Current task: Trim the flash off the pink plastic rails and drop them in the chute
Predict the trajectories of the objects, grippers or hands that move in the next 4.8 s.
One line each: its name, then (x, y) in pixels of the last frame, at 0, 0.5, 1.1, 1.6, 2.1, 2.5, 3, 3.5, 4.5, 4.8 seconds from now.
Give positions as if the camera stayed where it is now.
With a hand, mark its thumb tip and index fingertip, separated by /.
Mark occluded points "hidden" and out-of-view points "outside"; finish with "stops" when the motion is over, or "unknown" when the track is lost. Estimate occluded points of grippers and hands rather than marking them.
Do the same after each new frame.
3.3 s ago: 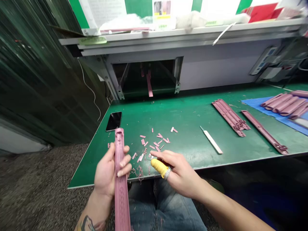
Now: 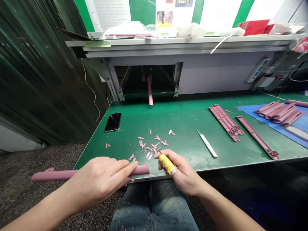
pink plastic rail: (90, 173) (102, 149) (82, 197) (114, 196) (118, 186) (137, 151) (224, 122) (224, 129) stops
pink plastic rail: (150, 90) (150, 90) (150, 90) (150, 90) (150, 90) (150, 90) (150, 90) (141, 92) (117, 185) (114, 186)
red-handled trimming knife: (166, 162) (158, 177) (157, 174) (155, 168) (154, 163) (157, 163) (154, 125) (153, 107) (160, 161) (153, 168)
left hand: (127, 175)/(140, 163) (120, 177)/(138, 170) (121, 190)/(134, 168) (132, 187)/(138, 162) (135, 178)/(136, 156) (125, 135)/(128, 131) unknown
right hand: (163, 161)/(156, 158) (148, 172)/(154, 175) (153, 170)/(155, 176) (148, 162)/(152, 166) (147, 158)/(152, 166) (145, 174)/(148, 144) (198, 116)/(199, 113) (145, 112)/(148, 113) (157, 161)/(149, 152) (148, 170)/(139, 159)

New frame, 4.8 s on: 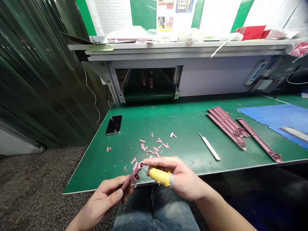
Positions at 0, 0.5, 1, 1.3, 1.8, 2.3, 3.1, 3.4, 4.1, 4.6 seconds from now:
pink plastic rail: (120, 194) (117, 196) (99, 187) (97, 184) (134, 189) (135, 191) (131, 183) (139, 182) (138, 182) (139, 187)
red-handled trimming knife: (158, 173) (158, 179) (157, 176) (160, 172) (155, 161) (152, 173) (150, 171) (160, 148) (168, 143) (158, 155)
left hand: (123, 189)/(134, 181) (123, 195)/(133, 190) (105, 188)/(107, 180) (106, 185)/(113, 177) (136, 167)/(141, 164) (136, 165)/(138, 160) (132, 149)/(134, 144) (140, 158)/(141, 151) (143, 166)/(142, 156) (140, 168)/(141, 160)
right hand: (153, 175)/(143, 163) (153, 183)/(144, 170) (153, 178)/(139, 168) (159, 171)/(144, 162) (146, 160)/(146, 154) (143, 174)/(148, 174) (148, 171)/(143, 165) (156, 145)/(152, 139) (167, 142)/(160, 134) (147, 154)/(152, 151)

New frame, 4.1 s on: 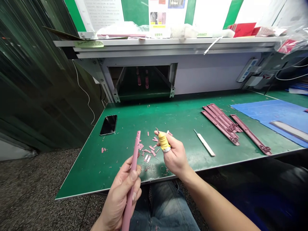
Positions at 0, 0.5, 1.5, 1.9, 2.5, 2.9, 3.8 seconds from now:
pink plastic rail: (131, 183) (132, 187) (116, 175) (130, 186) (132, 189) (130, 189) (67, 185)
red-handled trimming knife: (163, 141) (153, 154) (168, 225) (154, 160) (150, 164) (151, 163) (141, 194)
left hand: (137, 166)/(137, 155) (135, 168)/(136, 160) (118, 146)/(119, 137) (132, 170)/(135, 159) (135, 175)/(137, 166) (136, 176)/(138, 169) (82, 202)/(71, 162)
right hand: (162, 140)/(155, 133) (142, 154)/(147, 151) (159, 205)/(160, 217) (150, 158)/(141, 155) (139, 161)/(135, 166) (145, 160)/(147, 168) (138, 196)/(132, 195)

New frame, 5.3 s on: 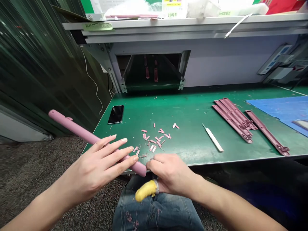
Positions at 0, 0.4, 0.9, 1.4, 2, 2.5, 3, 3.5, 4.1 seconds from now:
pink plastic rail: (99, 144) (91, 146) (80, 187) (113, 193) (129, 164) (128, 149) (128, 150) (126, 148) (137, 147)
red-handled trimming knife: (156, 175) (156, 172) (157, 168) (157, 163) (177, 150) (147, 180) (146, 180) (154, 218) (150, 180)
left hand: (117, 165)/(136, 160) (115, 171)/(137, 164) (121, 182)/(131, 162) (131, 186)/(133, 160) (131, 167)/(129, 152) (132, 139)/(132, 136) (125, 139)/(134, 132) (124, 138)/(132, 131) (144, 141)/(140, 131)
right hand: (144, 183)/(152, 174) (146, 171)/(154, 171) (150, 164)/(154, 167) (148, 157)/(152, 161) (172, 142)/(165, 145) (128, 206)/(144, 185) (130, 207)/(141, 184) (146, 200)/(131, 219) (143, 187)/(139, 178)

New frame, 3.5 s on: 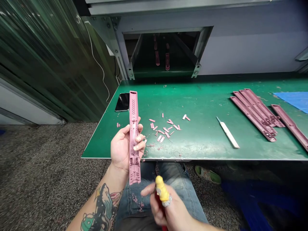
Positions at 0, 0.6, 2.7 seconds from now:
pink plastic rail: (134, 136) (146, 136) hidden
red-handled trimming knife: (161, 207) (158, 170) hidden
left hand: (132, 126)/(141, 119) (154, 130)/(149, 120) unknown
right hand: (154, 189)/(138, 204) (151, 176)/(147, 167) unknown

